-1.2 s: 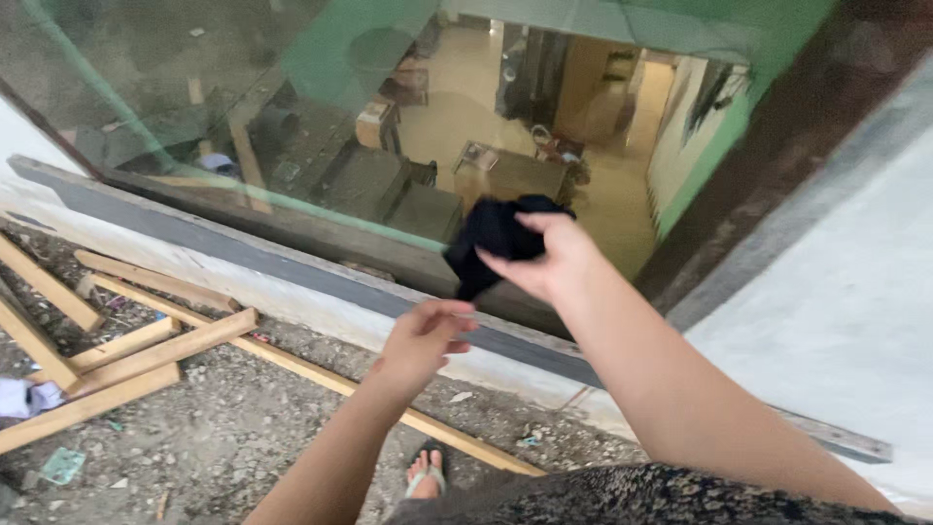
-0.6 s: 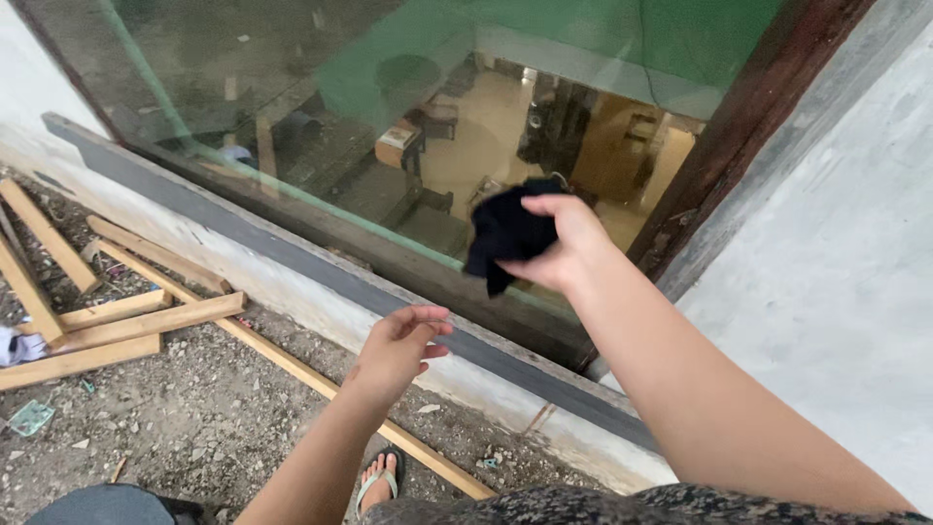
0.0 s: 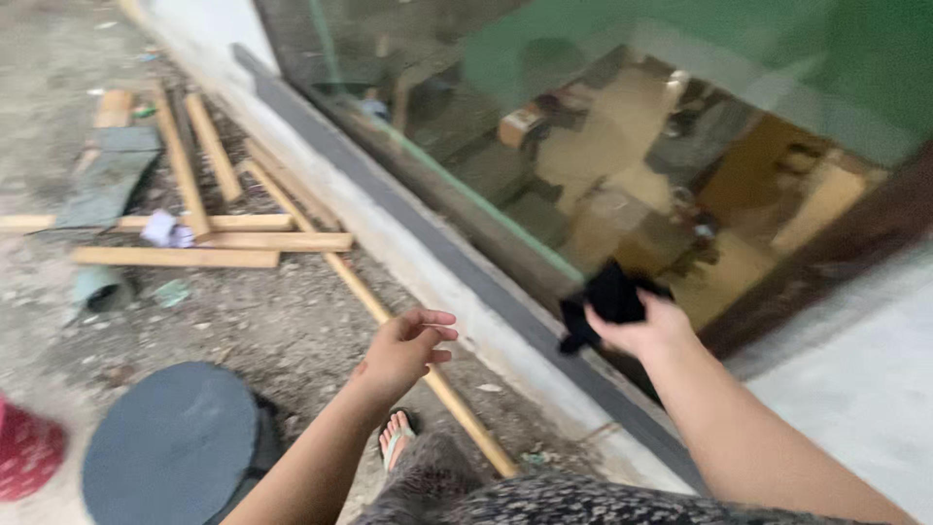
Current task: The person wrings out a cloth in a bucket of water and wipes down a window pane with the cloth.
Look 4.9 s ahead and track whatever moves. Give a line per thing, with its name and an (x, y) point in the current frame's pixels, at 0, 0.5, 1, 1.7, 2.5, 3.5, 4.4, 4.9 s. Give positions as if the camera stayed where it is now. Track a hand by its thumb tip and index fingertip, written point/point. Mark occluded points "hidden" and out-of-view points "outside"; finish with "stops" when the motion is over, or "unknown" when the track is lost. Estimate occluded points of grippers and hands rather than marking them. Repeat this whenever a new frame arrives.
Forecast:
black cloth: (609, 302) (541, 69) outside outside (633, 138) outside (864, 1) outside
left hand: (436, 330)/(451, 318) (419, 212)/(433, 205) (374, 3)/outside (321, 28)/(340, 24) (419, 87)/(437, 82) (596, 207)/(615, 197) (597, 93)/(623, 83) outside
right hand: (641, 293)/(620, 296) (529, 123)/(548, 56) outside (448, 36)/outside (629, 183)/(608, 130) outside (777, 100)/outside unknown

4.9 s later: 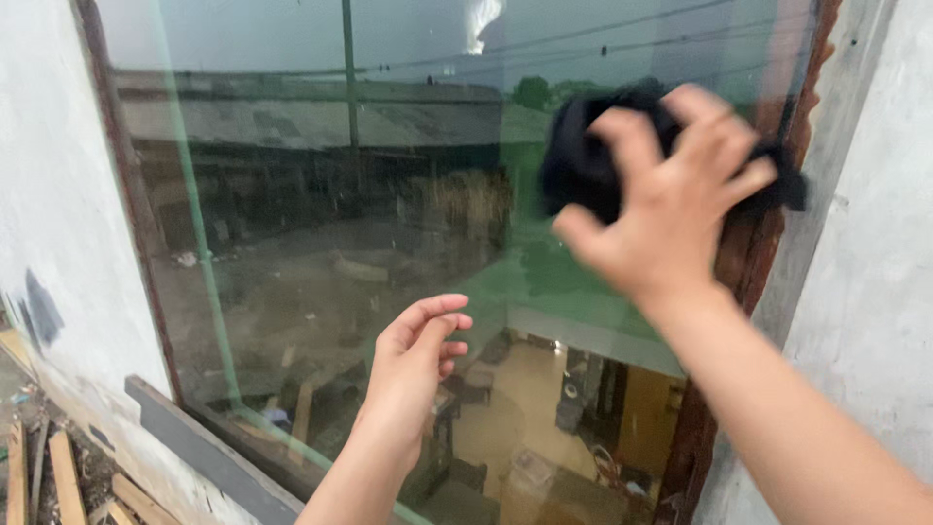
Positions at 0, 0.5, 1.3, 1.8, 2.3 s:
black cloth: (634, 153) (651, 79) (515, 107) (454, 135) hidden
left hand: (451, 318)/(466, 302) (429, 284)/(452, 271) (333, 221)/(358, 205) (293, 240)/(303, 256) (289, 253)/(317, 245)
right hand: (597, 205)/(617, 146) (629, 142)/(630, 94) (515, 149)/(499, 117) (474, 166)/(441, 145) unknown

